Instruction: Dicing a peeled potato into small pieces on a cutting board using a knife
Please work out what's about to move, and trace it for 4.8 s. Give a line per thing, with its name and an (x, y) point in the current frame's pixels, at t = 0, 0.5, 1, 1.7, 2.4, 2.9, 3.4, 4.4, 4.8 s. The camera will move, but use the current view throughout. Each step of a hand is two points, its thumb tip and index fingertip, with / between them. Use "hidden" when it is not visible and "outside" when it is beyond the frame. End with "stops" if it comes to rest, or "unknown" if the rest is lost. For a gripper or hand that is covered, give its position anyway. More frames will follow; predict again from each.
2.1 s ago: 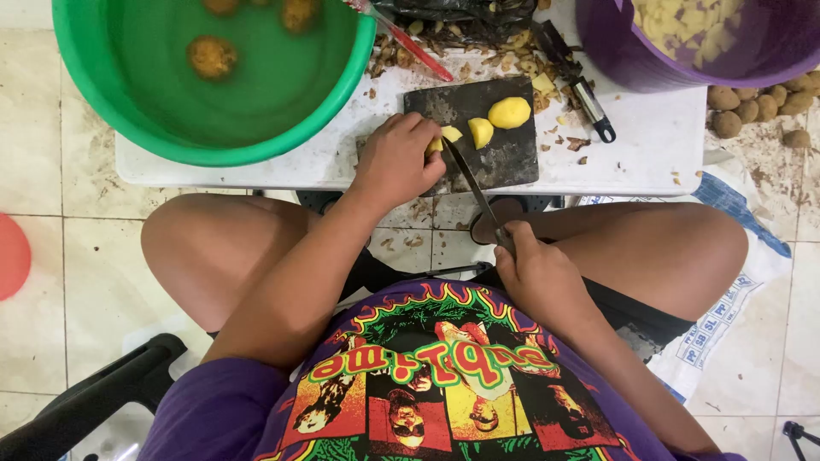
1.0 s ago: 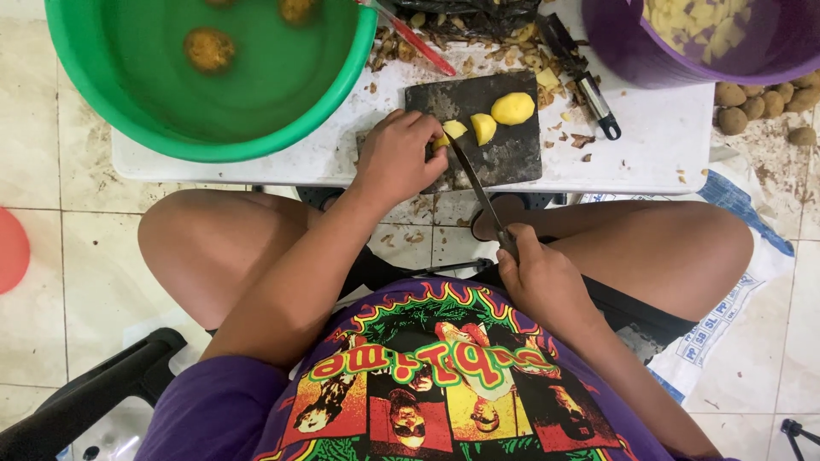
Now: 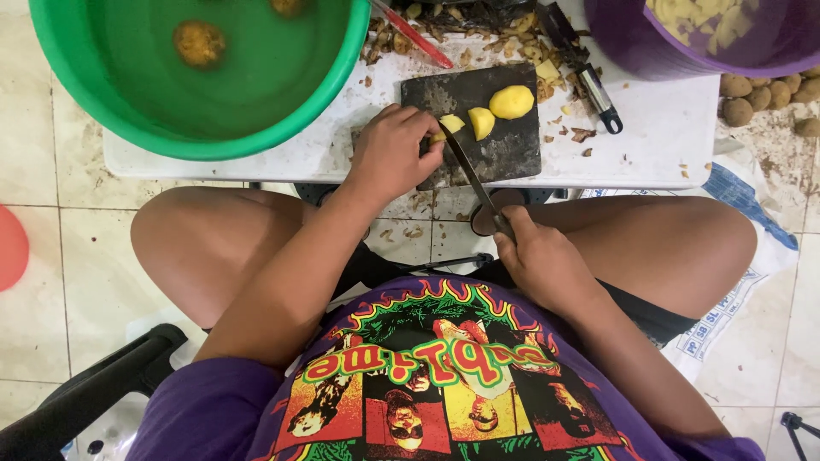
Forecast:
kitchen knife with dark blade: (479, 190) (480, 192) (479, 189) (479, 191) (481, 191) (485, 191) (486, 189) (496, 190) (495, 190)
left hand: (436, 139)/(433, 134) (434, 139)/(433, 133) (435, 139)/(433, 134) (439, 140)/(443, 120) (437, 142)/(440, 120) (437, 141)/(443, 122) (437, 144)/(441, 106) (443, 118)/(447, 107) (449, 115)/(449, 124)
right hand: (498, 239)/(505, 218) (500, 244)/(508, 224) (499, 244)/(505, 223) (498, 247)/(509, 227) (499, 244)/(510, 218) (507, 245)/(514, 213) (504, 236)/(502, 217) (523, 229)/(505, 219) (525, 232)/(507, 221)

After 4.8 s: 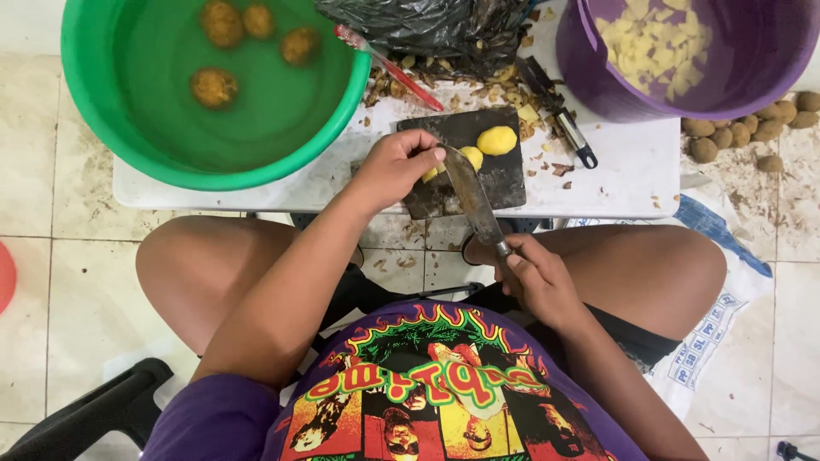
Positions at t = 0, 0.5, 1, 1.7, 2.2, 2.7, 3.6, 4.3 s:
left hand: (440, 152)/(440, 159) (432, 174)/(430, 162) (434, 177)/(430, 162) (432, 173)/(428, 167) (431, 172)/(428, 167) (430, 174)/(429, 171) stops
right hand: (512, 257)/(496, 248) (508, 263)/(509, 237) (495, 266)/(498, 242) (495, 275)/(495, 246) (500, 276)/(500, 246) (499, 276)/(500, 248) (492, 268)/(494, 240) (504, 282)/(508, 255)

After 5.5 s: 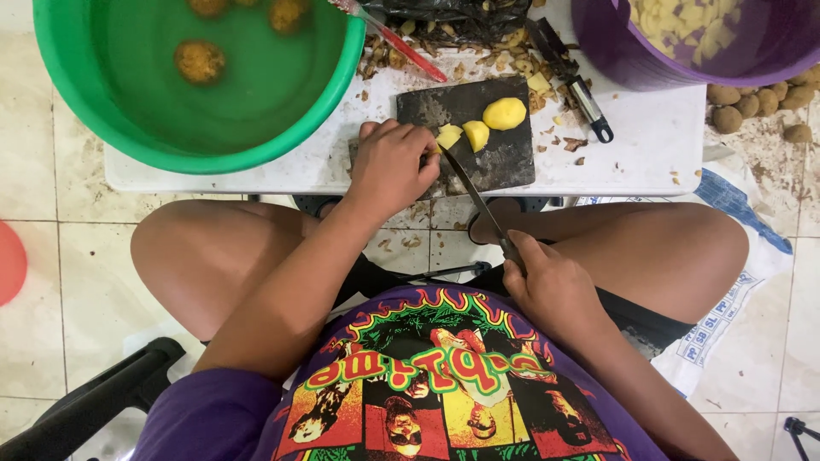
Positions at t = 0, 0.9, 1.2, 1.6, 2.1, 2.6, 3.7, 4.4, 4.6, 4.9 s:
left hand: (432, 152)/(429, 151) (435, 156)/(431, 134) (436, 158)/(435, 139) (435, 159)/(432, 136) (433, 151)/(429, 149) (433, 153)/(429, 149) (432, 159)/(430, 129) (431, 158)/(438, 143) (433, 160)/(437, 130) (429, 159)/(429, 137)
right hand: (509, 266)/(512, 237) (493, 248)/(497, 218) (492, 252)/(496, 220) (497, 256)/(503, 224) (504, 261)/(507, 231) (501, 262)/(505, 234) (483, 248)/(487, 217) (485, 252)/(493, 225) (497, 261)/(503, 235) (506, 268)/(511, 242)

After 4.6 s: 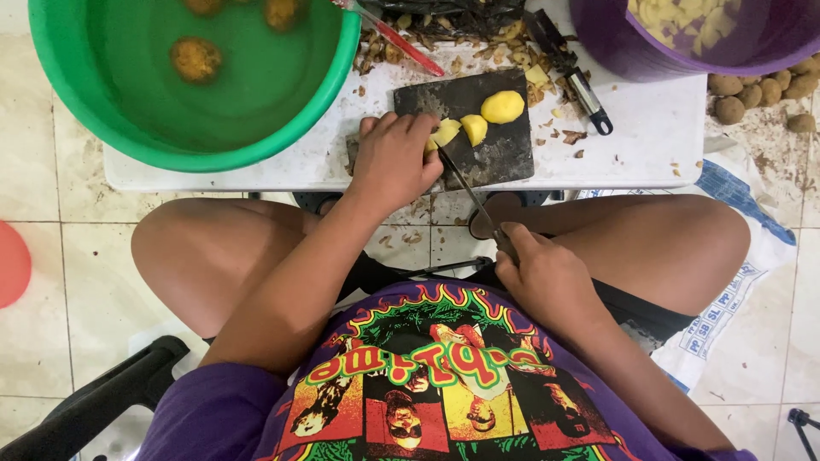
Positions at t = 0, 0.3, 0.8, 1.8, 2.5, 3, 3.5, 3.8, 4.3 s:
left hand: (431, 154)/(435, 125) (428, 154)/(427, 132) (427, 158)/(423, 143) (426, 154)/(422, 149) (420, 150)/(421, 152) (426, 157)/(425, 130) (424, 158)/(429, 135) (422, 161)/(420, 148) (423, 157)/(422, 148)
right hand: (497, 255)/(503, 230) (507, 262)/(511, 237) (504, 261)/(509, 236) (501, 260)/(504, 234) (497, 253)/(499, 227) (483, 246)/(488, 219) (496, 255)/(500, 230) (507, 271)/(510, 243) (502, 263)/(505, 236)

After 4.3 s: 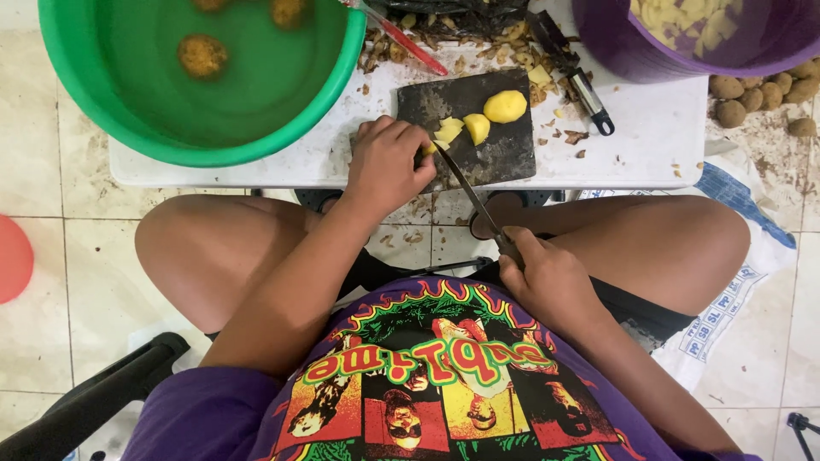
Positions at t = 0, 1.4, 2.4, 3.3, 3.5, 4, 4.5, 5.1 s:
right hand: (503, 262)/(507, 234) (500, 261)/(505, 234) (494, 249)/(500, 225) (494, 252)/(499, 227) (494, 254)/(500, 229) (483, 249)/(489, 225) stops

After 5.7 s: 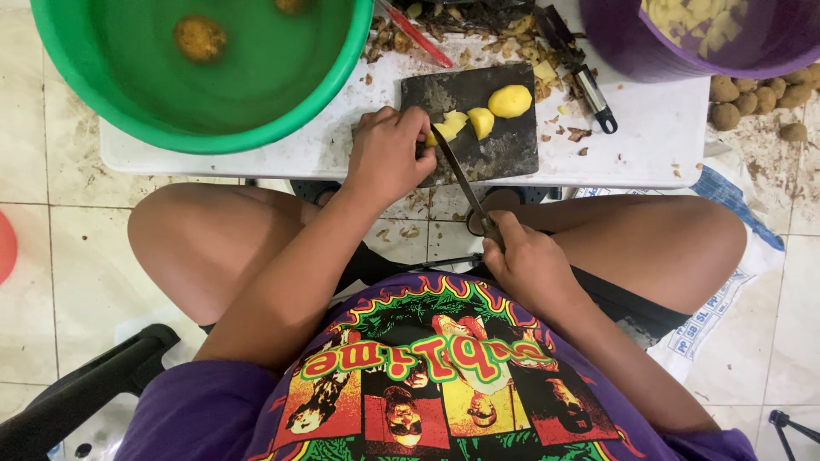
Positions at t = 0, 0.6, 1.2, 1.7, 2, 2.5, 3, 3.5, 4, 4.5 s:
left hand: (430, 149)/(423, 133) (429, 146)/(423, 136) (430, 147)/(422, 135) (430, 146)/(426, 132) (429, 138)/(428, 140) (431, 134)/(430, 139) (429, 137)/(430, 141) (429, 135)/(429, 136) (432, 147)/(439, 131) (428, 146)/(428, 129)

